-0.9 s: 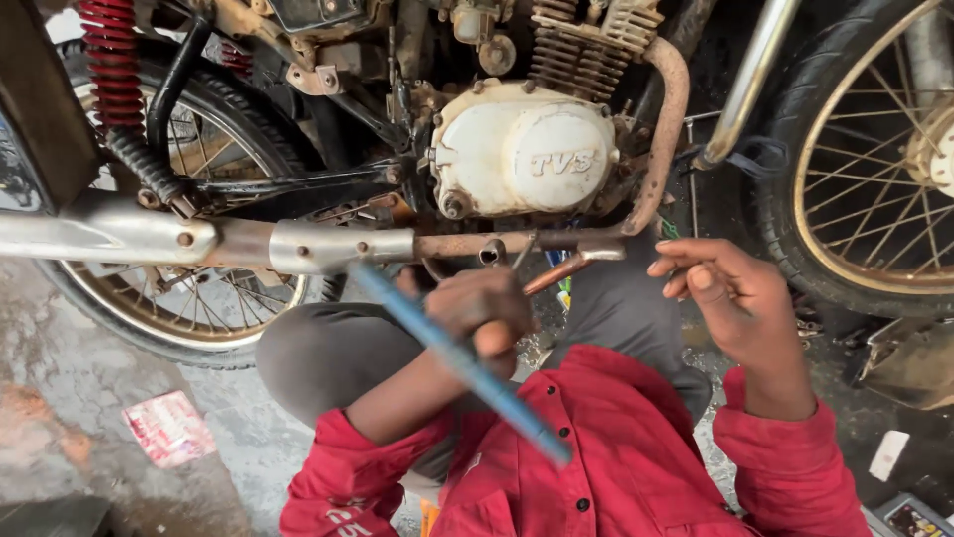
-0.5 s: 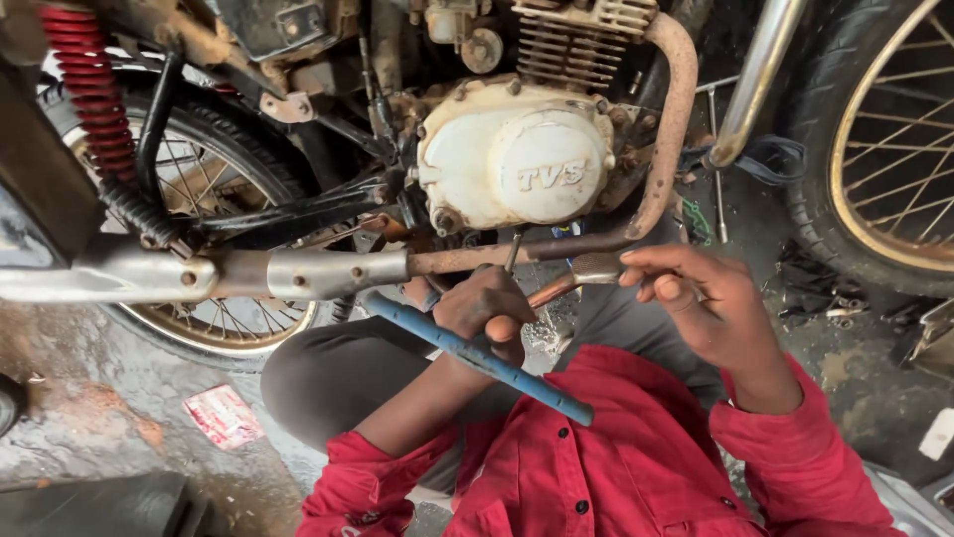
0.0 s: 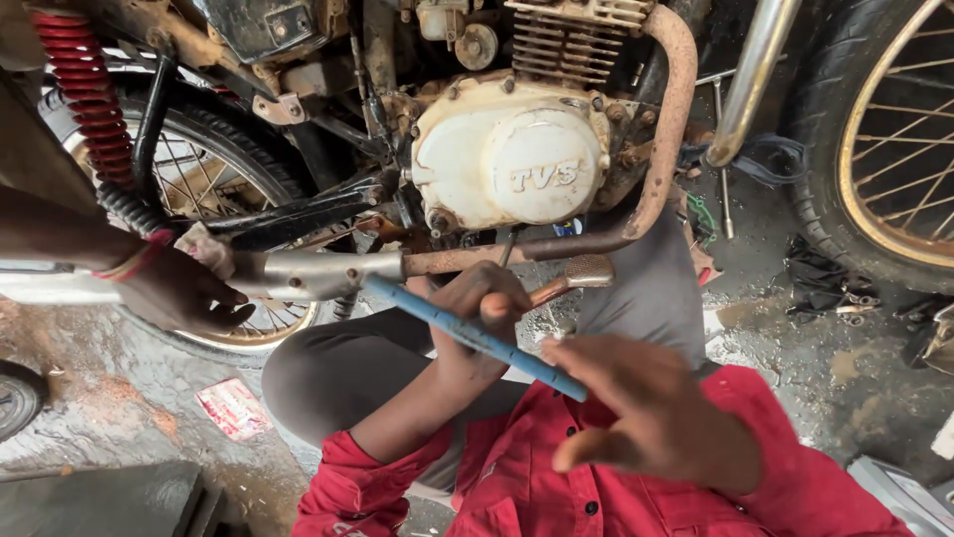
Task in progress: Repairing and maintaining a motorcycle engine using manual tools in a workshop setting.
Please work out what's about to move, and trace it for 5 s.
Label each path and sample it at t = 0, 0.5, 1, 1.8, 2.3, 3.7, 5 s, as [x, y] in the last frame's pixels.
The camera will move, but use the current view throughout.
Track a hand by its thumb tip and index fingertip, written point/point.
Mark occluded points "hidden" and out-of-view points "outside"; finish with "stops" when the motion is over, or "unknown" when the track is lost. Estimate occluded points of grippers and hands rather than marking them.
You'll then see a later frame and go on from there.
blue T-handle socket wrench: [479, 327] [479, 344] [527, 341] [526, 313] [531, 300] [624, 253] [595, 227]
left hand: [511, 294]/[520, 302] [502, 323]/[513, 314] [545, 347]/[534, 298] [507, 326]/[519, 283] [513, 346]/[512, 291] [378, 225]/[379, 180] [582, 287]/[569, 224]
right hand: [565, 449]/[551, 347] [543, 416]/[538, 362] [637, 346]/[601, 321] [564, 334]/[551, 278] [565, 319]/[575, 261] [769, 168]/[691, 184] [708, 159]/[658, 194]

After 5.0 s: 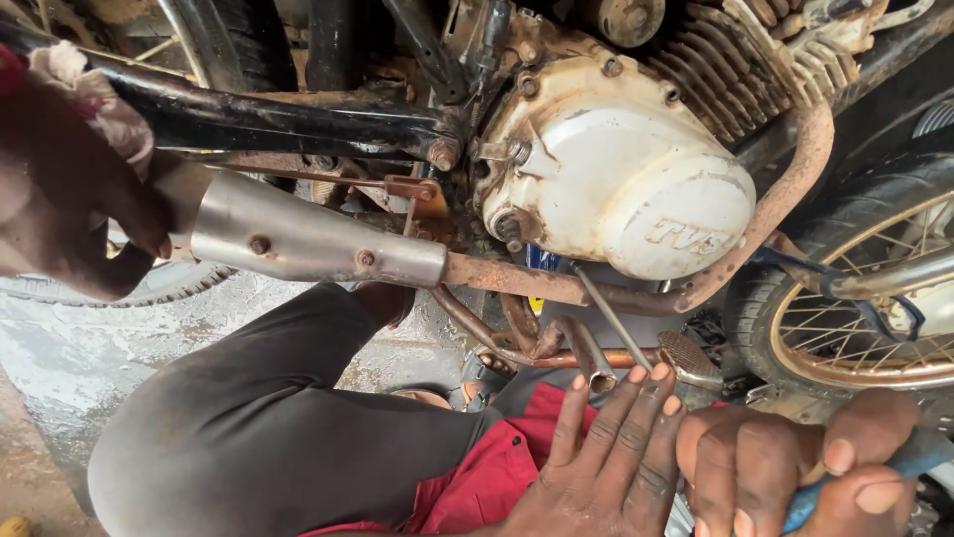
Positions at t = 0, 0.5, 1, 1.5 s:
blue T-handle socket wrench: [715, 440] [681, 447] [675, 466] [601, 503]
left hand: [660, 479]/[658, 404] [663, 458]/[639, 380] [677, 466]/[624, 399] outside/[636, 498]
right hand: [930, 469]/[843, 467] [840, 460]/[776, 440] [793, 513]/[778, 476] outside

